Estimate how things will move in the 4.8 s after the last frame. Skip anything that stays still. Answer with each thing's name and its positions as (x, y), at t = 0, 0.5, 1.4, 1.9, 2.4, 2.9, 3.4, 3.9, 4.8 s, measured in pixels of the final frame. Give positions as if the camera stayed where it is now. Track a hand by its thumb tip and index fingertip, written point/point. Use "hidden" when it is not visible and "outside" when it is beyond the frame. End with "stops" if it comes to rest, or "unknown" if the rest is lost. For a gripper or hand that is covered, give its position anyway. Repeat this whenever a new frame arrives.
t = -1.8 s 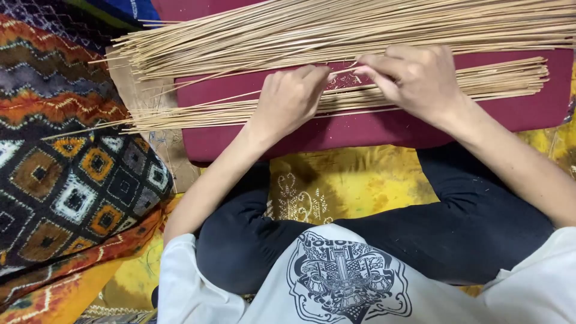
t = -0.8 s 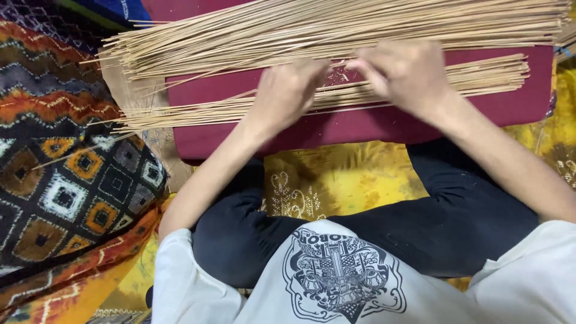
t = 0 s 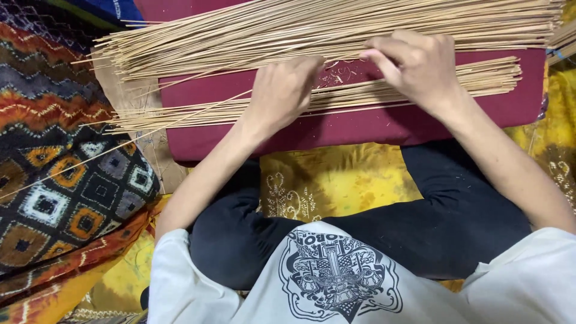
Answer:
thin tan reed stick: (198, 111) (201, 111) (234, 95) (299, 93) hidden hidden hidden hidden hidden
thin tan reed stick: hidden hidden hidden hidden hidden hidden (310, 34) (287, 70) (262, 90)
left hand: (313, 65)/(316, 63) (308, 66)/(313, 62) (282, 75)/(265, 82) (288, 93)/(284, 90) (287, 92)/(283, 86) (291, 56)/(286, 47) (297, 37)/(288, 21) (323, 58)/(318, 53) (323, 76)/(328, 77)
right hand: (366, 47)/(372, 48) (403, 15)/(400, 7) (419, 61)/(396, 55) (386, 82)/(382, 75) (383, 76)/(383, 65) (367, 25)/(368, 21) (373, 9)/(368, 9) (358, 42)/(350, 45) (355, 62)/(349, 61)

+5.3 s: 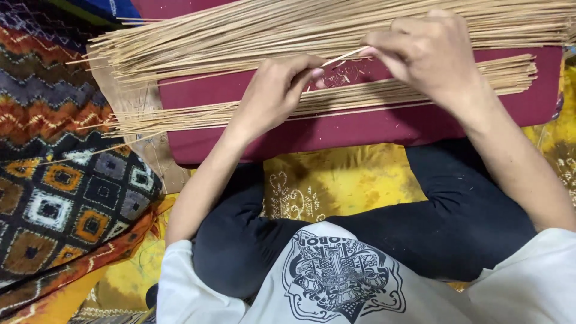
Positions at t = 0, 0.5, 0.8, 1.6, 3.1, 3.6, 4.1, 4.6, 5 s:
thin tan reed stick: (229, 103) (221, 107) (218, 102) (230, 83) (254, 87) (216, 77) (251, 75) (241, 74) (247, 73)
left hand: (316, 73)/(325, 62) (314, 68)/(320, 66) (312, 69)/(320, 64) (320, 62)/(323, 58) (338, 67)/(341, 55) (321, 54)/(318, 50) (331, 60)/(327, 59) (323, 54)/(316, 54) (323, 54)/(315, 57)
right hand: (367, 38)/(373, 43) (395, 27)/(383, 39) (387, 39)/(382, 29) (378, 47)/(379, 57) (370, 61)/(359, 50) (406, 44)/(382, 38) (371, 62)/(361, 54) (389, 47)/(375, 48) (373, 48)/(375, 52)

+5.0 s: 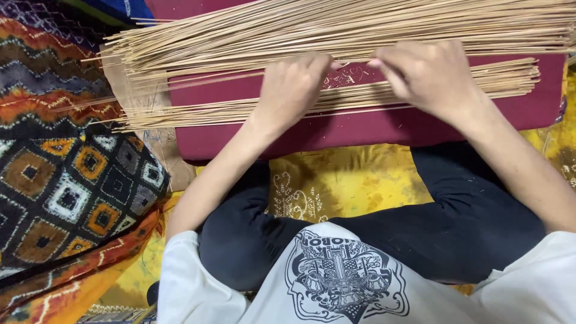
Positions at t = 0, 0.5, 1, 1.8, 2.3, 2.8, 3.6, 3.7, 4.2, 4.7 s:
thin tan reed stick: (256, 75) (284, 76) (318, 74) (354, 64) (366, 64) (388, 62) (419, 64) (424, 64) (442, 58) (434, 63)
left hand: (332, 59)/(323, 61) (334, 64)/(322, 64) (328, 66)/(327, 66) (321, 64)/(314, 61) (316, 65)/(317, 69) (315, 69)/(310, 68) (316, 70)/(310, 70) (317, 72)/(318, 74) (311, 73)/(307, 74) (309, 74)/(310, 78)
right hand: (381, 54)/(383, 57) (371, 55)/(371, 61) (360, 65)/(363, 69) (377, 68)/(352, 56) (370, 70)/(344, 61) (372, 70)/(346, 60) (374, 73)/(350, 62) (349, 75)/(340, 67) (371, 64)/(358, 67) (362, 65)/(343, 71)

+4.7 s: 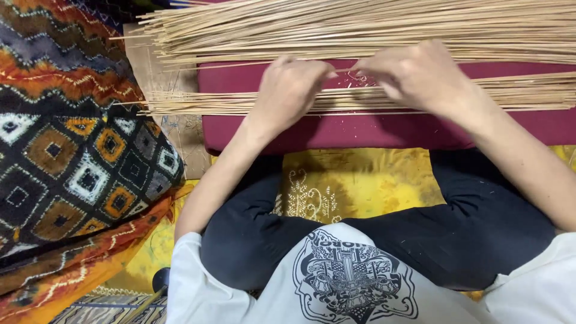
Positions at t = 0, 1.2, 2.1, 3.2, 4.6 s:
thin tan reed stick: (459, 65) (372, 60) (326, 51) (261, 73) (230, 91)
left hand: (328, 70)/(329, 74) (342, 51)/(348, 40) (333, 48)/(342, 36) (350, 68)/(358, 54) (348, 72)/(361, 55)
right hand: (383, 64)/(363, 68) (364, 67)/(354, 66) (382, 62)/(372, 65) (388, 72)/(374, 71) (387, 65)/(395, 62)

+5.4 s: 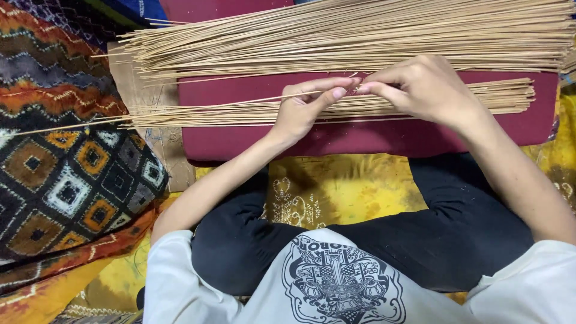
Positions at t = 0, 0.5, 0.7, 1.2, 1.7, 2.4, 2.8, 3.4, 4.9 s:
thin tan reed stick: (184, 109) (177, 109) (178, 112) (175, 104) (203, 99) (289, 96) (317, 98) hidden hidden
left hand: (342, 95)/(350, 81) (342, 88)/(349, 76) (350, 96)/(359, 85) (339, 74)/(347, 62) (302, 80)/(299, 62) (300, 98)/(310, 88) (300, 100)/(301, 96) (308, 122)/(305, 98) (294, 46)/(301, 40)
right hand: (370, 86)/(368, 84) (385, 80)/(386, 75) (376, 89)/(376, 85) (372, 77)/(370, 41) (419, 81)/(396, 76) (409, 89)/(396, 85) (403, 93)/(403, 90) (390, 119)/(386, 91) (395, 47)/(390, 39)

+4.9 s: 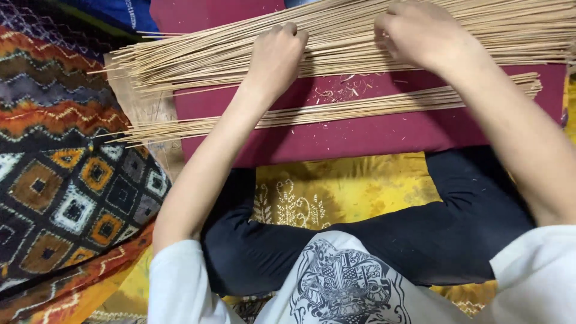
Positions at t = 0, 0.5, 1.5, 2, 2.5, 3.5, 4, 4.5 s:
thin tan reed stick: hidden hidden (263, 43) (228, 65) (217, 83) (202, 98) (202, 101) (202, 103)
left hand: (288, 47)/(294, 40) (291, 43)/(290, 40) (293, 31)/(294, 26) (292, 45)/(292, 44) (306, 57)/(310, 49) (315, 71)/(320, 76) stops
right hand: (392, 42)/(387, 34) (385, 29)/(383, 25) (388, 16)/(387, 9) (409, 27)/(401, 22) (409, 27)/(398, 30) (383, 58)/(377, 51) (372, 60)/(364, 54) (362, 64)/(355, 61)

